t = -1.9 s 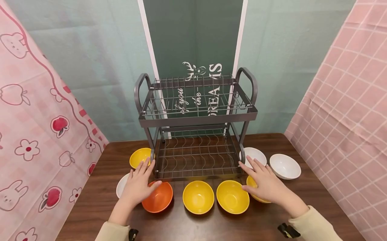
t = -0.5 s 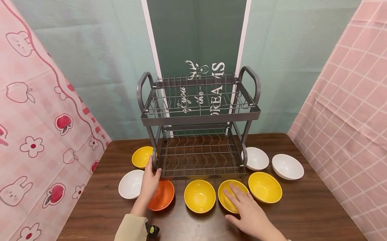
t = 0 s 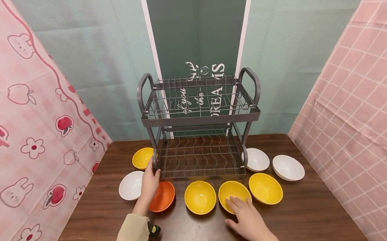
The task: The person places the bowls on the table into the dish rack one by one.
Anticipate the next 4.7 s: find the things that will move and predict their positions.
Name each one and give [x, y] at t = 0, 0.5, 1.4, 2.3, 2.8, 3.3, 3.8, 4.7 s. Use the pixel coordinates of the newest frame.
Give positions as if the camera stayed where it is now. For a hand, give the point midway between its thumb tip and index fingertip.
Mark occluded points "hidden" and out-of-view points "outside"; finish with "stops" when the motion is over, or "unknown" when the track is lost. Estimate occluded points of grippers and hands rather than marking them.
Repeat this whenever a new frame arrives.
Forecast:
yellow bowl: [235, 196] [235, 197] [237, 199] [232, 191] [220, 189] [216, 191] [212, 188] [208, 182]
left hand: [159, 164] [159, 166] [160, 166] [164, 165] [197, 178] [205, 184] [200, 184] [198, 182]
right hand: [230, 213] [233, 218] [237, 223] [233, 217] [222, 214] [217, 216] [214, 210] [219, 187]

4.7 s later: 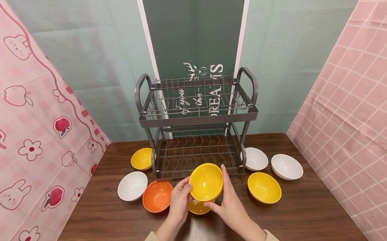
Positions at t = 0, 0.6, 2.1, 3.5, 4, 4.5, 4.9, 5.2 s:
yellow bowl: [206, 182] [206, 180] [194, 151] [181, 142] [180, 141] [179, 139] [177, 138] [174, 138]
left hand: [196, 182] [196, 181] [187, 178] [185, 181] stops
right hand: [218, 187] [215, 184] [199, 152] [182, 143] [181, 141] [180, 139] [177, 138] [174, 138]

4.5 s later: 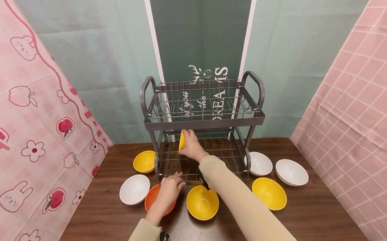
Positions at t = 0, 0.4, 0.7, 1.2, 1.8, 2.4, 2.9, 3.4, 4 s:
yellow bowl: [183, 141] [180, 140] [178, 141] [176, 141] stops
right hand: [183, 141] [181, 140] [178, 140] [177, 140] stops

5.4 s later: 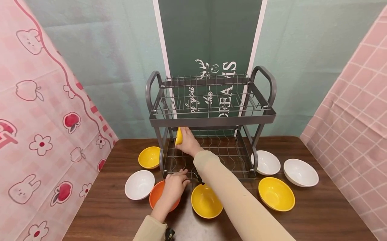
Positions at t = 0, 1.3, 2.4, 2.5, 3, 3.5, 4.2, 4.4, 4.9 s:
right hand: [180, 135] [187, 139] [200, 188] [202, 193] [212, 222] [217, 226] [220, 225] stops

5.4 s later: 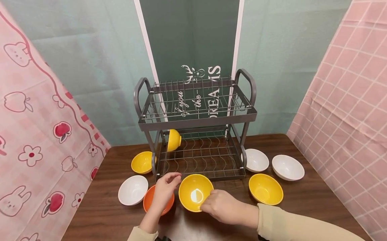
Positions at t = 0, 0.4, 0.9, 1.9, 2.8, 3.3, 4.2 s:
yellow bowl: [196, 193] [196, 190] [194, 186] [193, 172] [187, 164] [191, 150] [187, 142]
left hand: [184, 177] [187, 181] [184, 180] [183, 173] [179, 169] [182, 175] [188, 183]
right hand: [208, 213] [208, 209] [205, 202] [200, 173] [194, 165] [197, 151] [191, 142]

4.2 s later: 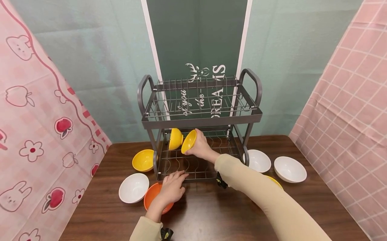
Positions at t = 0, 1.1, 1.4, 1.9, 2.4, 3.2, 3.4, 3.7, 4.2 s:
yellow bowl: [190, 141] [186, 139] [185, 139] [183, 138] stops
right hand: [194, 141] [188, 139] [187, 138] [184, 137] stops

